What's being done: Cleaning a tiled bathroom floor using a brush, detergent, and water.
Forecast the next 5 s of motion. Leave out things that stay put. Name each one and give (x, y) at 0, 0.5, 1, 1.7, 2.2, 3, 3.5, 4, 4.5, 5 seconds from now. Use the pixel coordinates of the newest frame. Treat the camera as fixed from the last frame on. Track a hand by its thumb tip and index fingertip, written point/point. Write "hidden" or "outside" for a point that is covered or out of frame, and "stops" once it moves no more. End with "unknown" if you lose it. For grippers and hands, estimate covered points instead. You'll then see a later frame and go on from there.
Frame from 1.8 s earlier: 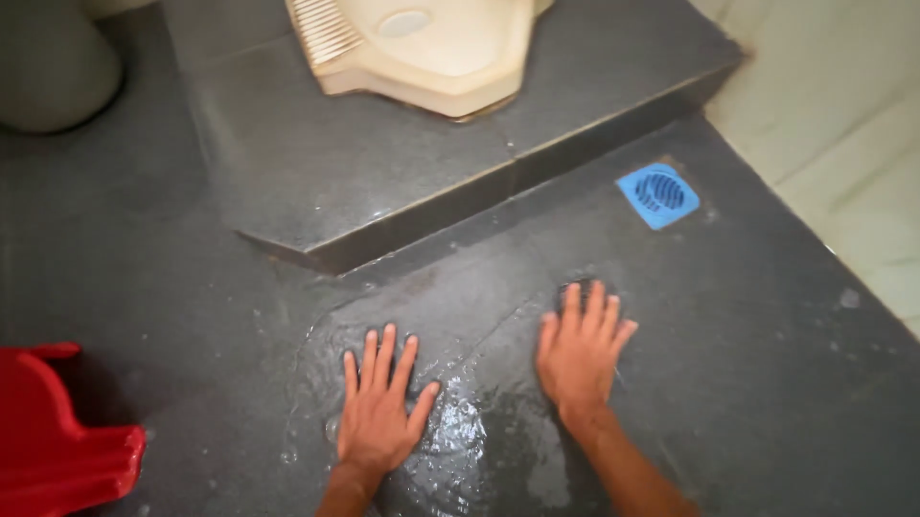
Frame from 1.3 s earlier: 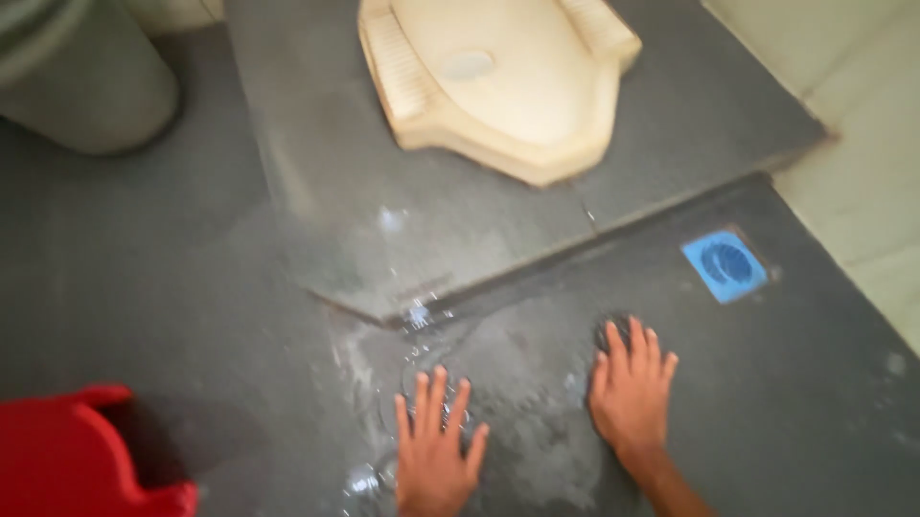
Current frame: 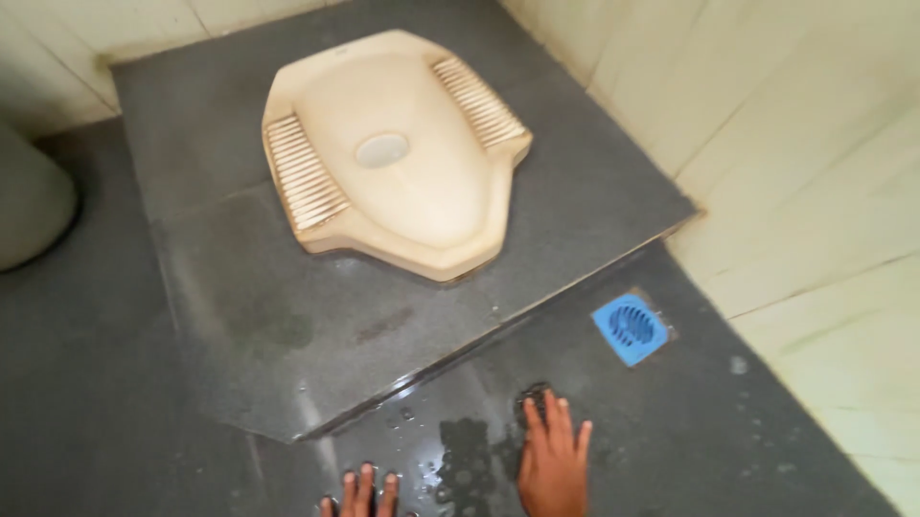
steel wool scrubber: (535, 404) (534, 321) (466, 297) (358, 311) (342, 306) (338, 311) (348, 322) stops
left hand: (401, 496)/(388, 471) (452, 377)/(425, 316) (442, 370)/(425, 307) (308, 330)/(290, 293) (307, 320)/(294, 281) (303, 336)/(292, 309) (337, 433)/(314, 396) outside outside outside
right hand: (530, 438)/(534, 400) (535, 346)/(536, 317) (479, 314)/(482, 283) (355, 350)/(356, 314) (343, 337)/(338, 290) (330, 343)/(333, 303) (491, 439)/(521, 397) (571, 479)/(585, 441) outside outside

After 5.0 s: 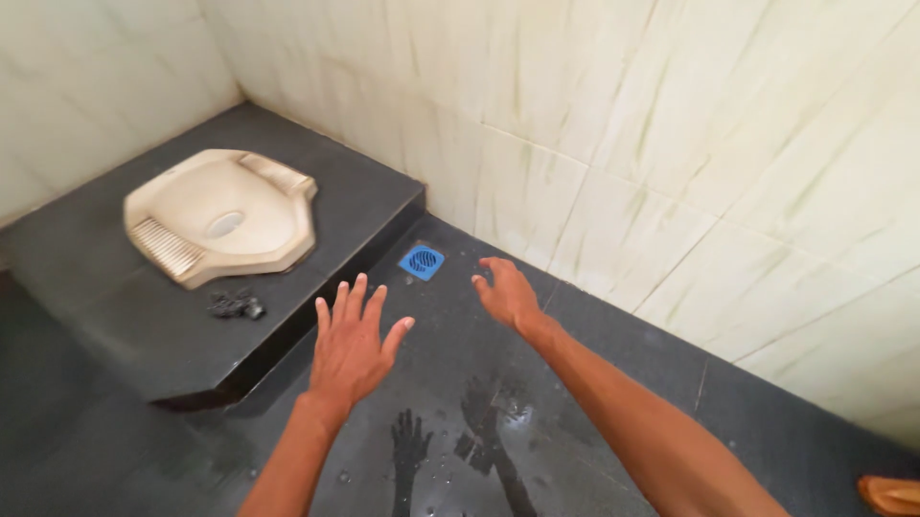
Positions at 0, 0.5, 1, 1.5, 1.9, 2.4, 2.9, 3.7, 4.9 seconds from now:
left hand: (408, 322)/(380, 286) (512, 237)/(489, 203) (611, 188)/(594, 153) (596, 185)/(585, 151) (668, 214)/(662, 174) outside/(917, 245) outside outside outside
right hand: (478, 277)/(485, 261) (554, 231)/(562, 218) (824, 87)/(774, 143) (815, 94)/(768, 155) (792, 129)/(764, 164) outside outside outside outside

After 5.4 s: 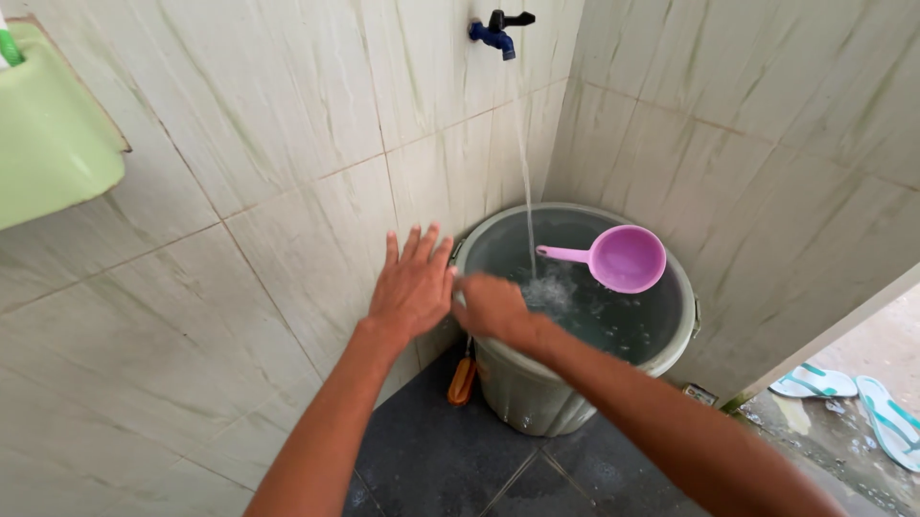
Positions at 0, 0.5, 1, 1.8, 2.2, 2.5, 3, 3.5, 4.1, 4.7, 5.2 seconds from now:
left hand: (451, 270)/(445, 239) (439, 200)/(432, 163) (461, 142)/(444, 100) (470, 152)/(452, 112) (461, 200)/(457, 165) (423, 274)/(427, 242) (411, 343)/(412, 307) (460, 415)/(454, 375) (572, 476)/(567, 433) (631, 499)/(627, 457) (645, 464)/(644, 426)
right hand: (454, 307)/(456, 296) (449, 177)/(458, 161) (481, 25)/(494, 25) (492, 29)/(504, 7) (459, 147)/(459, 141) (443, 253)/(434, 242) (443, 379)/(440, 361) (474, 423)/(473, 390) (591, 453)/(591, 438) (688, 416)/(701, 403) (704, 410)/(707, 394)

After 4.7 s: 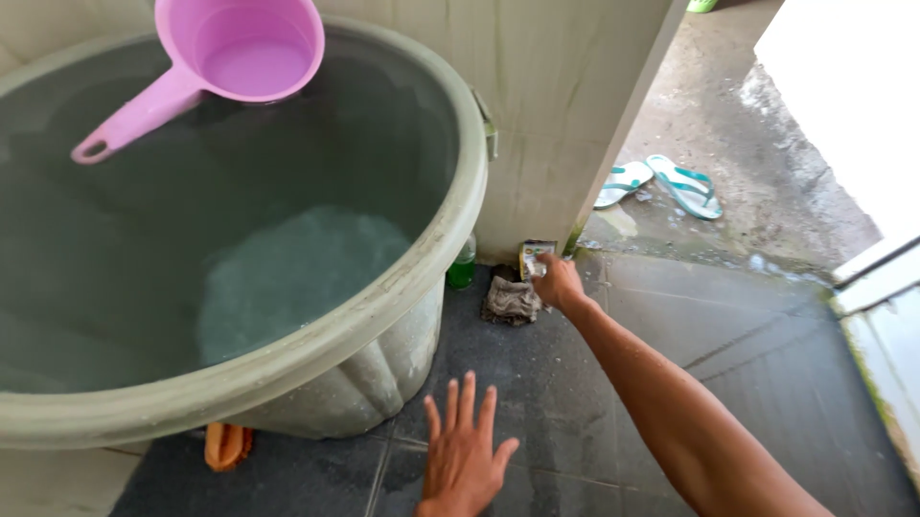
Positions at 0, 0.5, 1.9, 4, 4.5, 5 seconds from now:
foil detergent sachet: (536, 260) (530, 259) (339, 516) hidden hidden hidden
left hand: (516, 441)/(487, 384) (512, 379)/(488, 327) (352, 513)/(328, 466) unknown
right hand: (533, 278)/(540, 255) (546, 261)/(541, 240) (360, 503)/(348, 491) unknown

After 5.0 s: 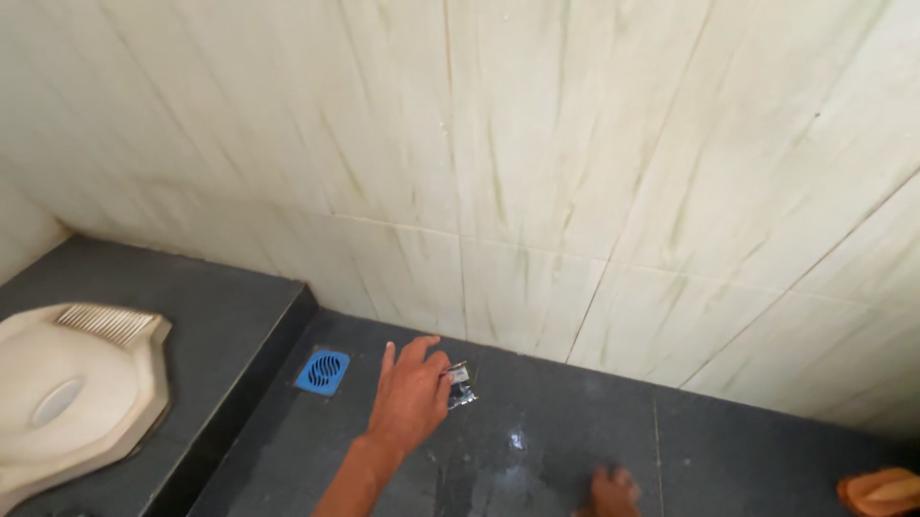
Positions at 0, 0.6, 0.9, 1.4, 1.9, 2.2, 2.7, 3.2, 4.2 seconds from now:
foil detergent sachet: (459, 385) (438, 383) (400, 385) (243, 438) outside outside outside outside outside
left hand: (447, 376)/(444, 370) (421, 377)/(422, 368) (378, 378)/(380, 373) (195, 428)/(197, 418) (92, 516)/(89, 508) outside outside outside outside
right hand: (572, 508)/(591, 464) (474, 390)/(472, 349) (394, 402)/(389, 382) (262, 465)/(260, 451) outside outside outside outside outside

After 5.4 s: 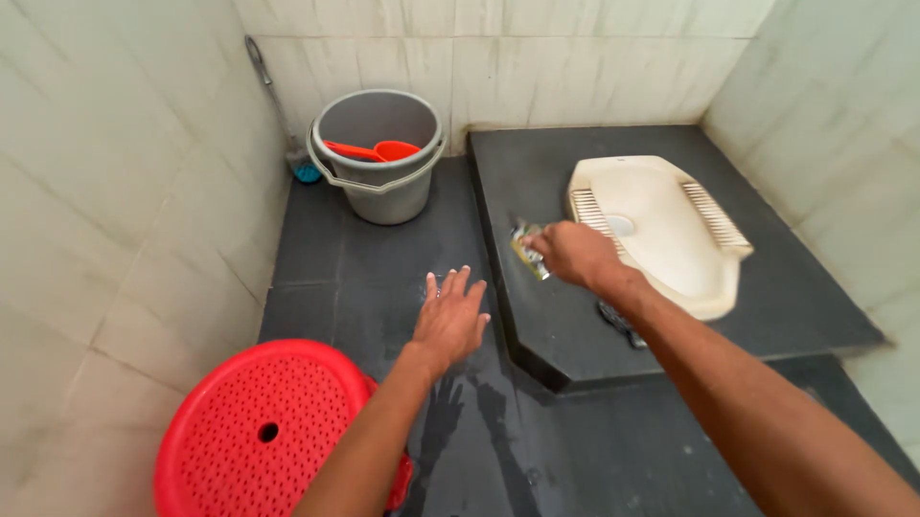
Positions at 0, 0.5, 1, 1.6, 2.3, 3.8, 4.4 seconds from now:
foil detergent sachet: (529, 248) (477, 183) (477, 135) (497, 188) (568, 201) (536, 168) (562, 268)
left hand: (485, 320)/(480, 282) (438, 291)/(431, 258) (429, 216)/(417, 180) (456, 254)/(445, 223) (487, 346)/(471, 320) (488, 337)/(476, 313) (491, 323)/(477, 301)
right hand: (524, 241)/(547, 255) (472, 171)/(492, 184) (469, 123)/(484, 138) (495, 176)/(518, 195) (559, 189)/(583, 209) (537, 167)/(537, 176) (561, 265)/(560, 267)

